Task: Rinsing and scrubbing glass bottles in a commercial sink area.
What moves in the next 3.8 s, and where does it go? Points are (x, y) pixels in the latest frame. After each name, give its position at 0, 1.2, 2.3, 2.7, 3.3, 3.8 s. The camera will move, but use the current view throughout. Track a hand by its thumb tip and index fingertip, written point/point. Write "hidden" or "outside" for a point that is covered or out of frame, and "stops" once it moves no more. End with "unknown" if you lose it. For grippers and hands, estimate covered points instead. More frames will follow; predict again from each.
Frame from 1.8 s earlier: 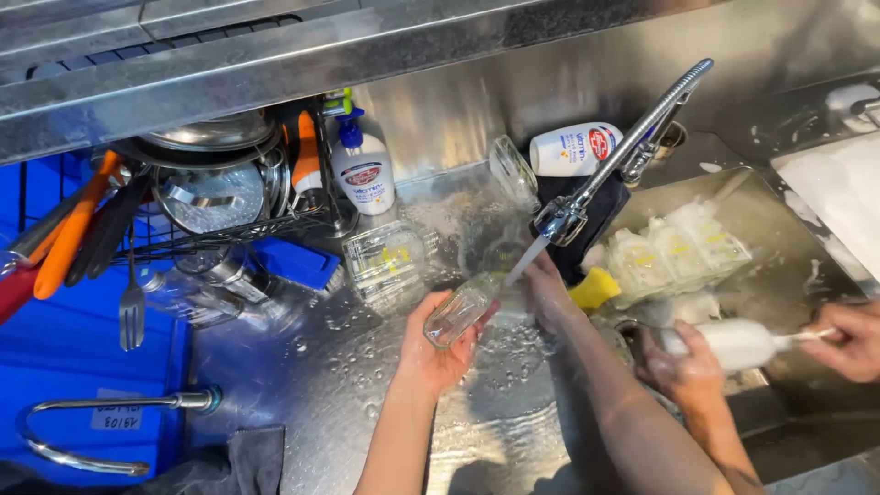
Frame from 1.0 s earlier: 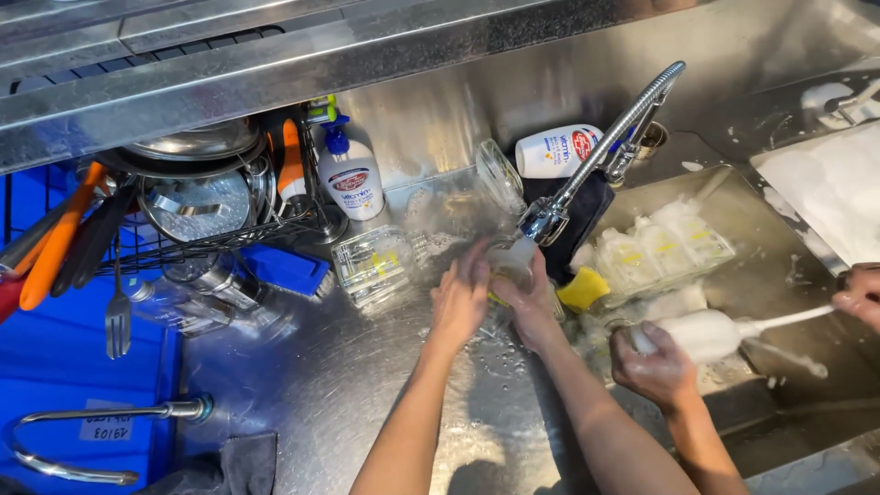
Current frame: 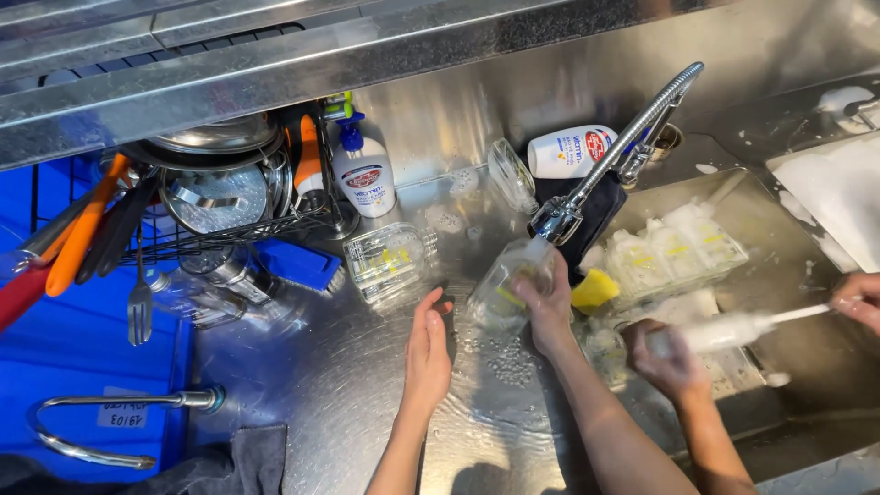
clear flat glass bottle: (503, 292) (463, 316) (450, 302) (414, 340) (227, 351) (225, 370)
clear flat glass bottle: (521, 279) (502, 321) (495, 305) (460, 338) (253, 364) (221, 337)
clear glass bottle with yellow lettering: (512, 175) (508, 241) (506, 267) (500, 241) (498, 246) (507, 281)
left hand: (430, 313)/(441, 291) (443, 291)/(485, 288) (431, 288)/(479, 279) (403, 324)/(449, 312) (258, 363)/(191, 337) (244, 394)/(150, 387)
right hand: (514, 284)/(541, 245) (517, 255)/(538, 253) (504, 254)/(505, 261) (498, 242)/(479, 236) (508, 236)/(487, 225) (509, 284)/(524, 259)

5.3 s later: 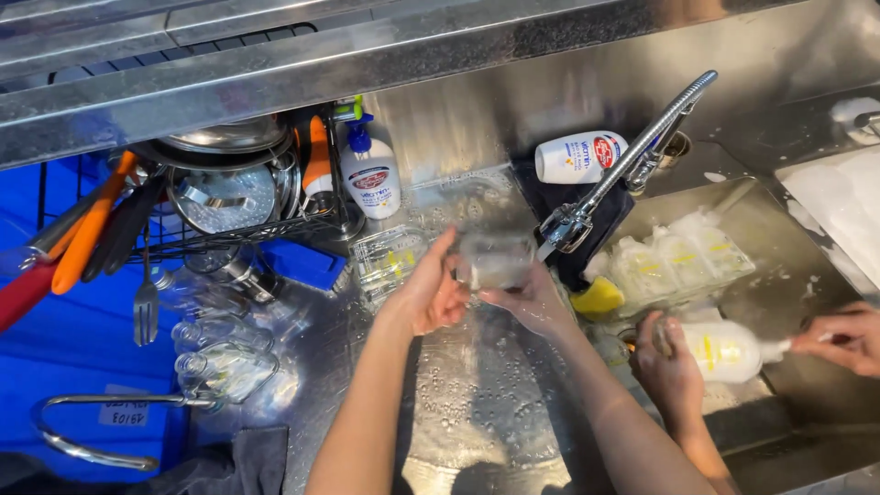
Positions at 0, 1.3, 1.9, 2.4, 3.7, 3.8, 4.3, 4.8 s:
clear glass bottle with yellow lettering: (495, 261) (522, 280) (511, 286) (568, 296) (558, 318) (542, 322) (535, 289) (539, 277)
clear glass bottle with yellow lettering: (389, 281) (389, 281) (398, 265) (481, 292) (507, 331) (509, 337) (521, 298) (527, 281)
left hand: (454, 224)/(480, 262) (530, 331)/(485, 253) (413, 292)/(387, 262) (501, 342)/(464, 269) (508, 289)/(507, 291) (510, 282)/(501, 285) (552, 336)/(534, 255) (554, 306)/(534, 238)
right hand: (477, 293)/(494, 246) (504, 282)/(526, 257) (526, 269)/(543, 255) (692, 312)/(654, 314) (564, 285)/(553, 292) (552, 292)/(551, 283) (582, 273)/(541, 265) (569, 260)/(541, 256)

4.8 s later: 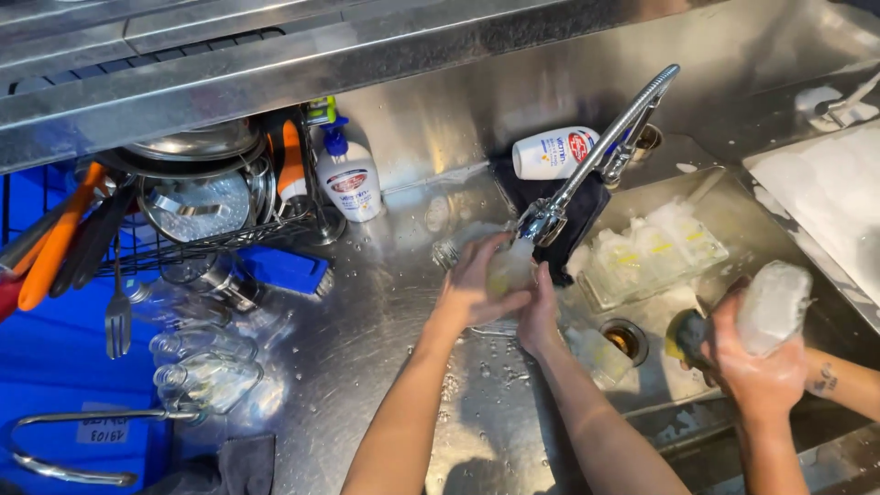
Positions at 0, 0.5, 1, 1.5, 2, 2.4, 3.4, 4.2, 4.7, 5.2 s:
clear glass bottle with yellow lettering: (517, 272) (524, 283) (493, 253) (495, 251) (499, 242) (495, 258) (514, 290) (510, 275) (499, 298) (489, 279)
clear glass bottle with yellow lettering: (502, 276) (508, 286) (476, 252) (463, 239) (465, 231) (480, 244) (502, 296) (493, 275) (481, 303) (460, 271)
left hand: (532, 300)/(510, 233) (529, 325)/(530, 261) (504, 268)/(470, 232) (451, 227)/(475, 232) (447, 218)/(478, 230) (476, 229)/(442, 236) (518, 330)/(527, 274) (509, 309)/(508, 254) (475, 264)/(486, 268) (439, 246)/(451, 252)
right hand: (546, 254)/(520, 252) (558, 267)/(537, 260) (569, 263)/(527, 260) (495, 279)/(492, 275) (485, 297)/(483, 291) (497, 297)/(492, 287) (525, 264)/(517, 256) stops

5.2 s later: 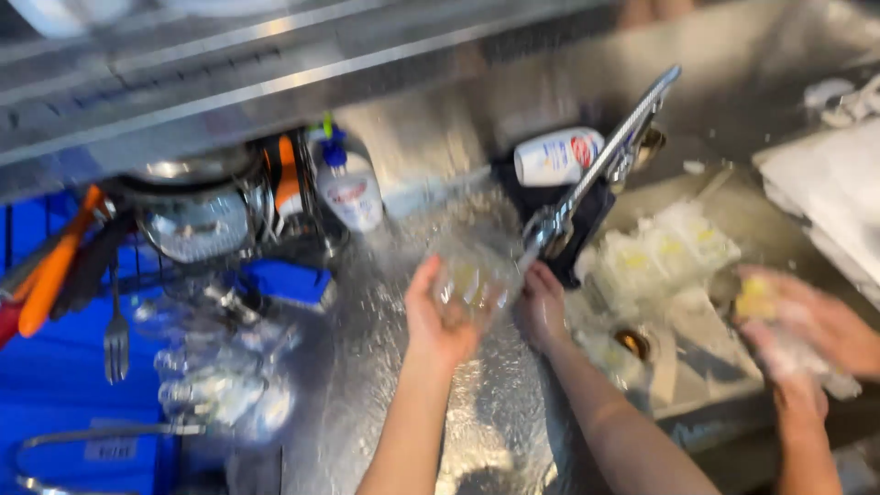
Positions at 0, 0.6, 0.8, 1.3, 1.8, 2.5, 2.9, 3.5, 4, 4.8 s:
clear glass bottle with yellow lettering: (490, 286) (495, 279) (504, 289) (500, 280) (500, 288) (504, 285) (497, 295) (487, 293) (478, 297) (479, 258)
clear glass bottle with yellow lettering: (459, 279) (457, 272) (470, 279) (411, 292) (398, 287) (389, 289) stops
left hand: (438, 255)/(451, 259) (440, 260)/(476, 258) (449, 261)/(473, 263) (408, 275)/(388, 258) (397, 268)/(383, 255) (417, 339)/(416, 330) (422, 344)/(418, 334) (422, 344)/(422, 334) (423, 346)/(422, 334) (407, 288)/(369, 272)
right hand: (525, 272)/(522, 266) (525, 266)/(519, 264) (538, 260)/(525, 259) (500, 281)/(518, 254) (496, 284)/(509, 265) (509, 288)/(520, 267) (507, 274)/(507, 269) (498, 267)/(494, 269) (474, 271)/(478, 252) (487, 262)/(474, 287)

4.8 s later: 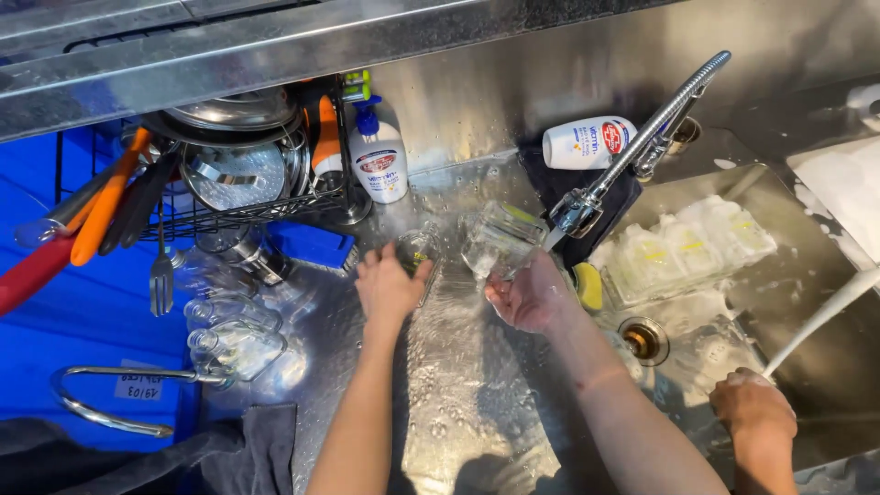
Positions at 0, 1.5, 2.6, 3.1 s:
clear glass bottle with yellow lettering: (503, 242) (522, 305) (424, 368) (285, 368)
clear glass bottle with yellow lettering: (501, 231) (501, 231) (512, 280) (522, 288)
clear glass bottle with yellow lettering: (414, 261) (500, 307) (385, 363) (257, 368)
left hand: (429, 266)/(392, 247) (492, 284)/(502, 291) (374, 340)/(427, 343) (305, 389)/(233, 340)
right hand: (511, 246)/(495, 271) (543, 239)/(547, 239) (509, 275)/(522, 253) (534, 254)/(524, 265)

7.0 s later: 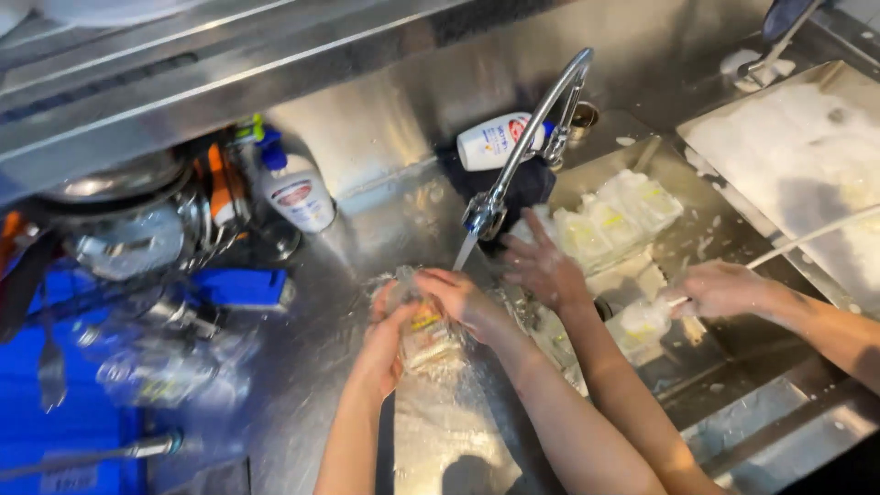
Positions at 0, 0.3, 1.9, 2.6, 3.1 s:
clear glass bottle with yellow lettering: (421, 322) (416, 306) (349, 376) (304, 387) (322, 387)
soapy foam-covered glass bottle: hidden hidden hidden (491, 226) (422, 231)
left hand: (415, 297)/(391, 280) (406, 281)/(420, 288) (351, 364)/(317, 344) (305, 383)/(261, 372) (322, 386)/(276, 369)
right hand: (418, 283)/(414, 280) (467, 256)/(459, 260) (511, 281)/(511, 278) (485, 241)/(519, 209) (414, 225)/(446, 207)

